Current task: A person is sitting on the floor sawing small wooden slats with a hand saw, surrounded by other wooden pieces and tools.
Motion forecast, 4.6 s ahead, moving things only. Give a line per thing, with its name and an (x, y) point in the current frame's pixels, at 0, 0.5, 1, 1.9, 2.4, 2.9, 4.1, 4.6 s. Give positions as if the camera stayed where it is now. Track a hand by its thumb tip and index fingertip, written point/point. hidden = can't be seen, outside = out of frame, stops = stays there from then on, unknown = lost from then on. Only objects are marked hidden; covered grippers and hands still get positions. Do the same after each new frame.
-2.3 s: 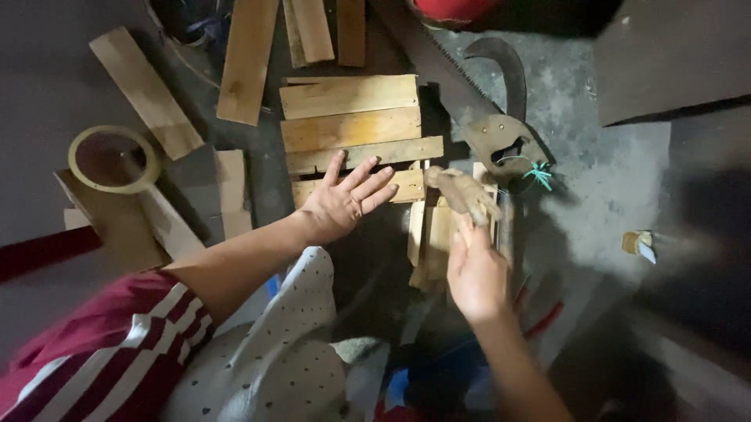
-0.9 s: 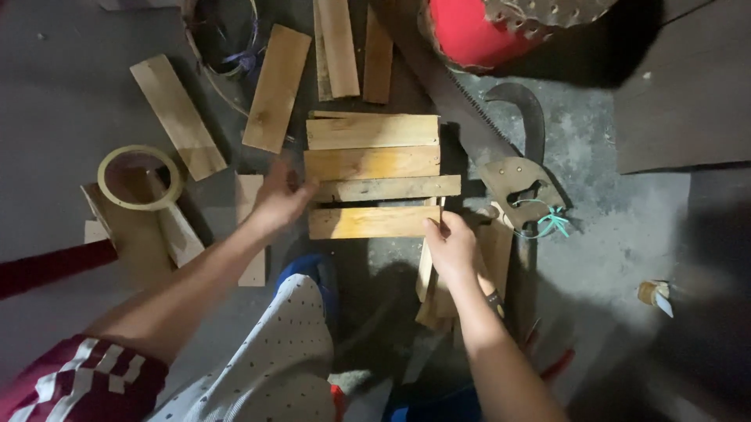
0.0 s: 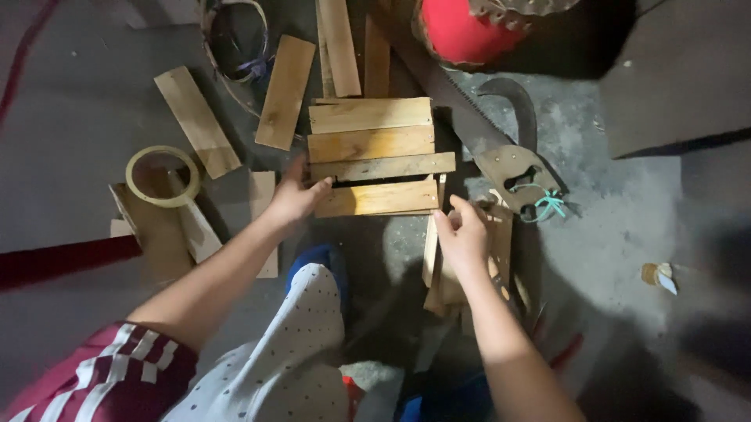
pale wooden slat with a ridge: (431, 244) (431, 244) (431, 244) (431, 244) (482, 244) (438, 134) (252, 183) (273, 194)
left hand: (341, 176)/(312, 155) (353, 198)/(322, 151) (262, 115)/(258, 101) (281, 190)/(267, 175) (306, 187)/(299, 172) (367, 193)/(375, 175) (269, 186)/(271, 176) (297, 191)/(299, 187)
right hand: (436, 216)/(451, 202) (461, 232)/(465, 226) (502, 189)/(524, 167) (435, 266)/(449, 262) (455, 294)/(453, 282) (430, 203)/(429, 189) (427, 208)/(455, 185) (427, 191)/(465, 166)

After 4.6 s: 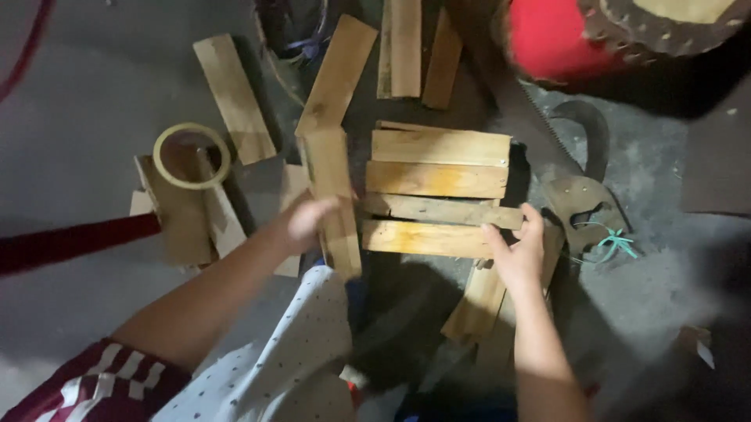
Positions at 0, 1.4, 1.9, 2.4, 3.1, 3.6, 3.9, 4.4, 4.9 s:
claw hammer: (533, 296) (533, 296) (526, 305) (540, 303) (536, 280) (543, 297) stops
pale wooden slat with a ridge: (332, 202) (250, 238) (284, 217) (281, 214) (277, 204) (274, 201) (316, 194) (437, 199) (484, 177)
flat wooden slat: (292, 211) (292, 211) (292, 211) (292, 211) (292, 211) (292, 211) (292, 211) (292, 211) (315, 203)
left hand: (353, 201)/(352, 195) (265, 237)/(235, 216) (308, 233)/(270, 199) (311, 232)/(273, 189) (299, 218)/(265, 179) (299, 198)/(261, 166) (321, 191)/(307, 168) (326, 203)/(312, 172) (326, 211)/(314, 177)
right hand: (482, 227)/(524, 208) (542, 258)/(552, 247) (532, 322)/(545, 320) (530, 318)/(537, 314) (535, 299)/(550, 293) (489, 261)/(499, 251) (374, 273)/(380, 251) (421, 244)/(423, 216) (507, 223)/(465, 195)

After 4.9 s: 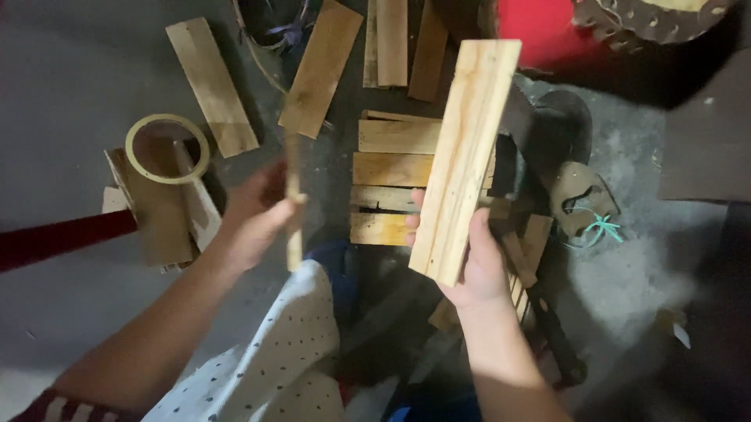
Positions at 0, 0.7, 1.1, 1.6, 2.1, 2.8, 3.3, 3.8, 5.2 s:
hand saw: (537, 131) (537, 131) (537, 131) (537, 131) (537, 131) (537, 131) (540, 132) (537, 191) (458, 160)
pale wooden slat with a ridge: (465, 161) (452, 127) (426, 116) (431, 120) (417, 167) (407, 169) (409, 140) (398, 145) (387, 145)
flat wooden slat: (293, 197) (395, 131) (403, 123) (412, 125) (256, 182) (277, 180) stops
left hand: (306, 203)/(291, 168) (409, 179)/(402, 110) (426, 168)/(402, 107) (429, 182)/(407, 113) (269, 204)/(248, 165) (394, 200)/(383, 158) (396, 175)/(385, 145) (409, 169)/(403, 141) (407, 150)/(412, 139)
right hand: (488, 208)/(446, 180) (453, 190)/(449, 152) (413, 172)/(427, 131) (415, 184)/(433, 142) (414, 202)/(411, 185) (545, 215)/(576, 202) (595, 244)/(603, 208) (500, 331)/(520, 306) (461, 300)/(483, 271)

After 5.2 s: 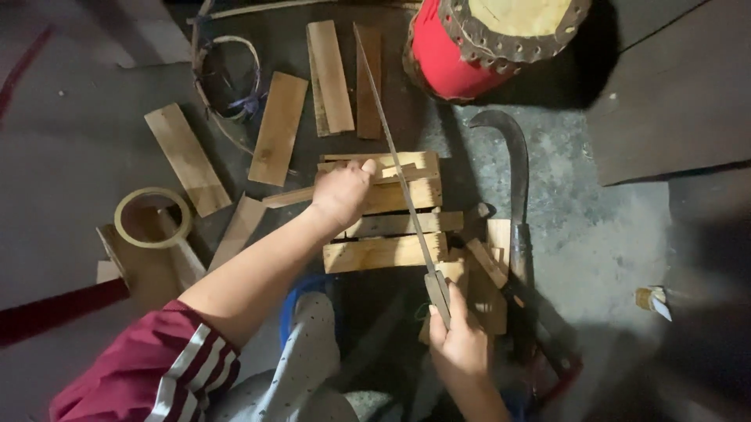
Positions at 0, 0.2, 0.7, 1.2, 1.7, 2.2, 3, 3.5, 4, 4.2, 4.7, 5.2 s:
hand saw: (405, 188) (404, 187) (403, 186) (406, 183) (405, 182) (412, 195) (407, 198) (411, 194) (401, 190) (405, 179) (415, 210) (426, 203)
left hand: (359, 187)/(362, 177) (361, 190)/(362, 178) (360, 188)/(364, 176) (362, 179)/(367, 169) (362, 181)/(368, 168) (363, 190)/(368, 170) (363, 186)/(369, 160) (366, 180)/(369, 162) (357, 172)/(364, 157) (361, 169)/(367, 159) (361, 196)/(363, 174) (360, 192)/(376, 160)
right hand: (434, 315)/(450, 284) (435, 314)/(450, 283) (432, 310)/(449, 279) (431, 311)/(450, 282) (430, 310)/(449, 284) (436, 311)/(450, 283) (432, 305)/(448, 289) (430, 305)/(447, 289) (426, 307)/(445, 291) (432, 300)/(449, 284) (452, 351)/(456, 307) (448, 343)/(464, 303)

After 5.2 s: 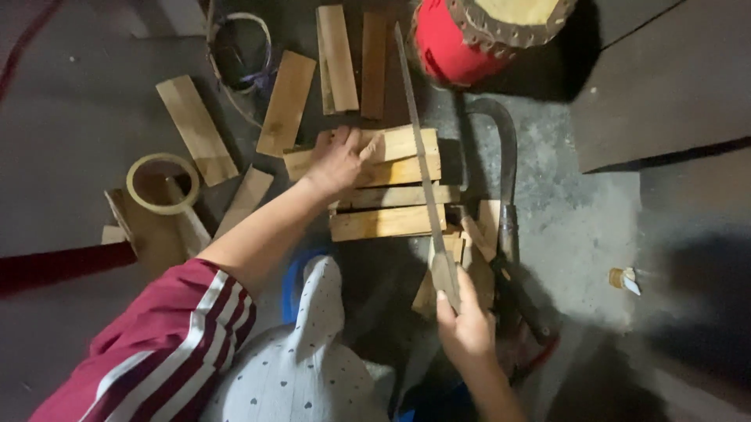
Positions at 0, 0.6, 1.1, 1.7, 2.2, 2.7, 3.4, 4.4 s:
hand saw: (425, 170) (409, 186) (403, 181) (399, 145) (397, 140) (397, 165) (397, 165) (389, 170)
pale wooden slat with a ridge: (353, 152) (345, 146) (348, 150) (344, 149) (344, 137) (342, 142) (338, 139) (336, 147)
left hand: (360, 164)/(377, 133) (365, 170)/(373, 132) (350, 159)/(356, 160) (350, 154)/(357, 154) (350, 152)/(356, 152) (349, 152)/(358, 145) (349, 147)/(361, 136) (351, 151)/(362, 140)
right hand: (441, 301)/(457, 266) (420, 287)/(431, 247) (413, 271)/(422, 234) (410, 243)/(419, 207) (406, 240)/(416, 202) (403, 255)/(414, 218) (409, 260)/(420, 220) (402, 258)/(415, 218)

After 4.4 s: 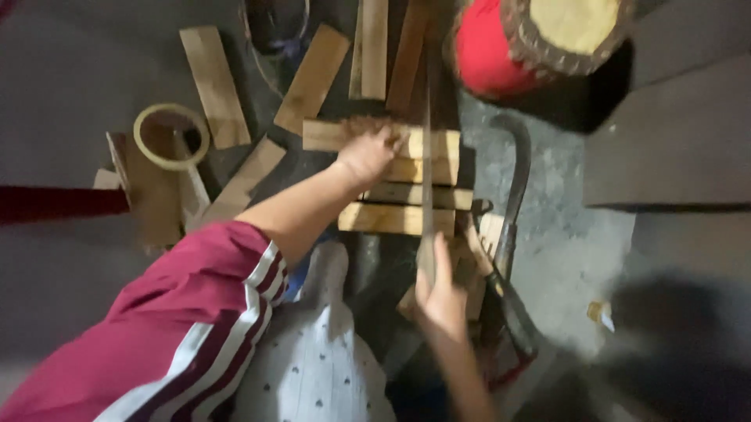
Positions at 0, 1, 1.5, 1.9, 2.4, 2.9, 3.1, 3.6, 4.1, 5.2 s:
hand saw: (427, 176) (443, 186) (446, 183) (443, 181) (440, 186) (446, 163) (442, 162) (438, 184) (435, 184) (442, 169)
left hand: (388, 147)/(400, 138) (392, 143)/(418, 131) (399, 164)/(413, 133) (399, 156)/(410, 134) (396, 159)/(413, 136) (397, 158)/(416, 137) (397, 165)/(416, 137) (395, 158)/(415, 135) (397, 160)/(416, 133) (394, 153)/(414, 129)
right hand: (423, 266)/(442, 228) (435, 284)/(450, 247) (438, 291)/(456, 256) (434, 289)/(453, 254) (429, 298)/(449, 261) (432, 272)/(453, 235) (430, 262)/(452, 225) (423, 288)/(446, 250) (418, 294)/(442, 257) (434, 268)/(453, 226)

